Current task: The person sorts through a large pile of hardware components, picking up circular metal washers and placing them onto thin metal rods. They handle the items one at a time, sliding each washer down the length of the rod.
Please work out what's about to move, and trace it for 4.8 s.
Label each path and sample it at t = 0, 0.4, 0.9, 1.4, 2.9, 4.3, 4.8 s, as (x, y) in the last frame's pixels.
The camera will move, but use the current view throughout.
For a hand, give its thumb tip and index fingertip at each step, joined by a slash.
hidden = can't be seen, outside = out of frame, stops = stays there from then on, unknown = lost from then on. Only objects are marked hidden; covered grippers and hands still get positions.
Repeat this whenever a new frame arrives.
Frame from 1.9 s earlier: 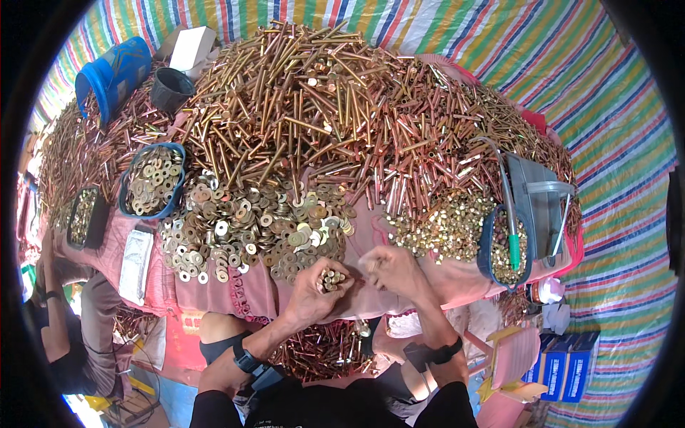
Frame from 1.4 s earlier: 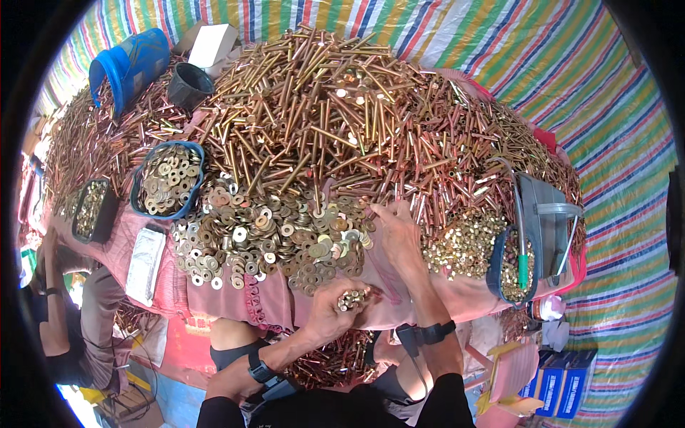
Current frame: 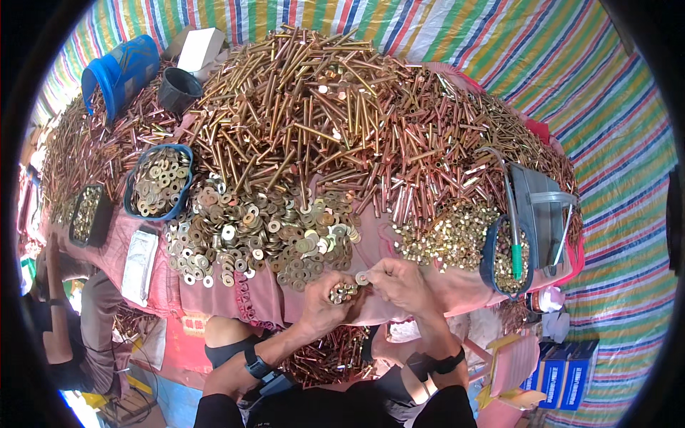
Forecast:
right hand: (367, 273)/(370, 281) (376, 215)/(382, 218) (372, 211)/(381, 211) (358, 207)/(371, 213) (398, 247)/(402, 241) (373, 283)/(369, 268) (360, 290)/(369, 278)

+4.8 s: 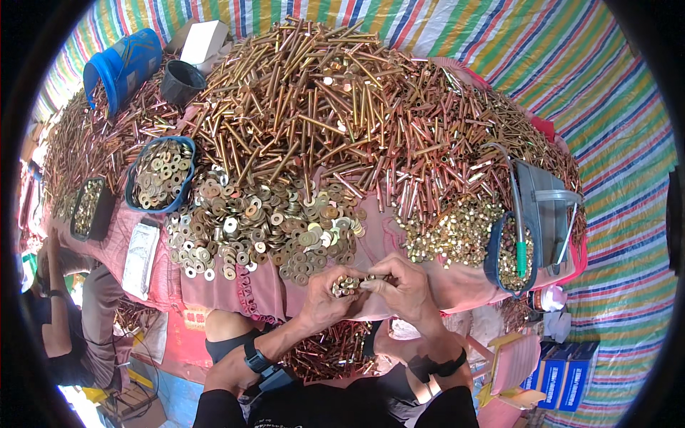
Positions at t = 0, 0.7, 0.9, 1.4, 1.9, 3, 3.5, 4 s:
right hand: (364, 285)/(372, 272) (359, 292)/(375, 280) (359, 296)/(374, 281) (362, 297)/(373, 279) (367, 293)/(374, 279) (363, 200)/(366, 190) (370, 218)/(371, 207) (379, 221)/(381, 223)

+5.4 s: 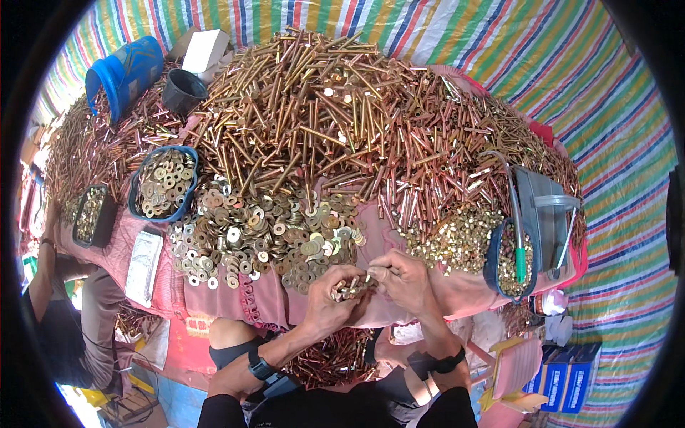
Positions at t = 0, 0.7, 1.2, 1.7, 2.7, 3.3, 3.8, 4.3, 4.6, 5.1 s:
copper-colored metal sleeve: hidden (387, 211) (391, 251) (372, 278) hidden hidden hidden hidden hidden hidden
right hand: (371, 268)/(372, 270) (387, 218)/(390, 216) (390, 257)/(405, 221) (376, 280)/(377, 258) (395, 263)/(392, 253) (377, 281)/(373, 267) (376, 281)/(374, 257) (375, 281)/(375, 263) (374, 281)/(375, 265) (370, 286)/(371, 270)

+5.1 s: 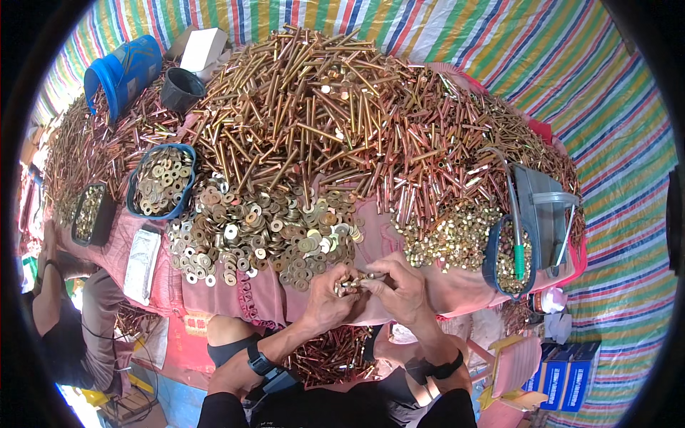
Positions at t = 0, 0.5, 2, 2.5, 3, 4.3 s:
flat metal washer: hidden hidden (360, 219) (372, 280) (355, 282) hidden
right hand: (367, 283)/(368, 266) (362, 288)/(372, 278) (365, 229)/(362, 218) (371, 263)/(369, 273) (360, 278)/(364, 288) (391, 212)/(395, 211)

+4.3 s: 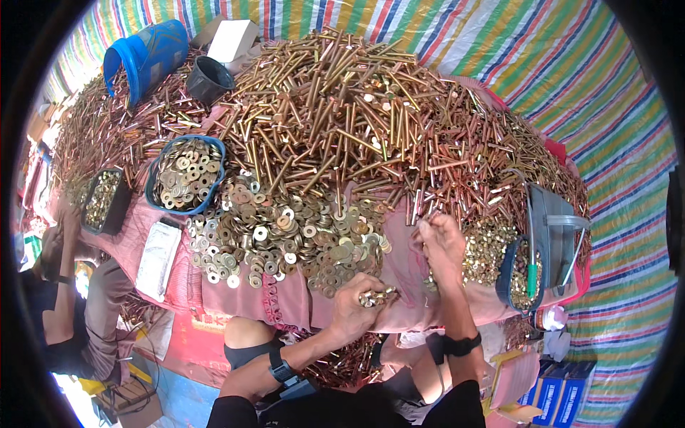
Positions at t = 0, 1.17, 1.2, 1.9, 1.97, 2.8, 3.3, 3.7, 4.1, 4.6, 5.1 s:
small brass nut: hidden hidden hidden hidden hidden (420, 241) (394, 281) (392, 286) stops
right hand: (421, 225)/(423, 224) (394, 294)/(393, 282) (394, 294)/(393, 281) (420, 241)/(417, 231) (419, 242)/(418, 232) (419, 247)/(422, 239) (399, 286)/(399, 276) (391, 292)/(396, 280) (392, 292)/(394, 278) (385, 291)/(391, 283) (384, 294)/(392, 284)

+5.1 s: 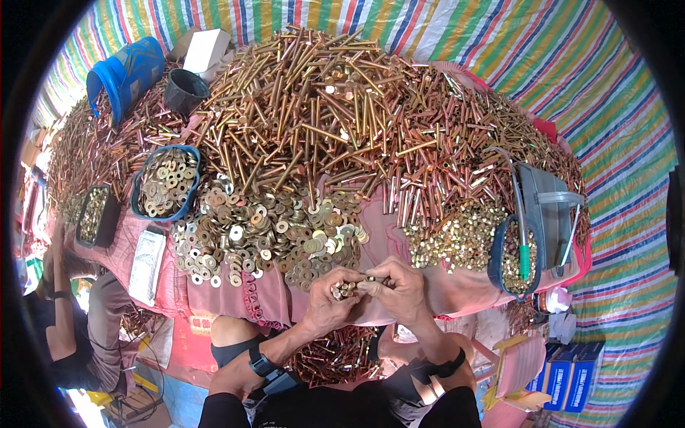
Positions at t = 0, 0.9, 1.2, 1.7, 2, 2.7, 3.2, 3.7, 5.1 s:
bundle of brass-colored bolts: (344, 290) (345, 289) (344, 290) (328, 273) (329, 273) (337, 282) (340, 284) (351, 288) (352, 292)
left hand: (363, 293)/(363, 280) (361, 296)/(361, 284) (363, 296)/(362, 285) (349, 268)/(341, 261) (346, 270)/(342, 262) (356, 280)/(352, 271) (359, 285)/(355, 268) (355, 293)/(358, 268) (358, 294)/(363, 277)
right hand: (363, 286)/(369, 274) (359, 290)/(371, 275) (360, 287)/(370, 277) (350, 323)/(349, 322) (407, 291)/(420, 279) (388, 228)/(395, 216) (432, 275)/(447, 266) (394, 233)/(403, 222) (390, 214)/(390, 209)

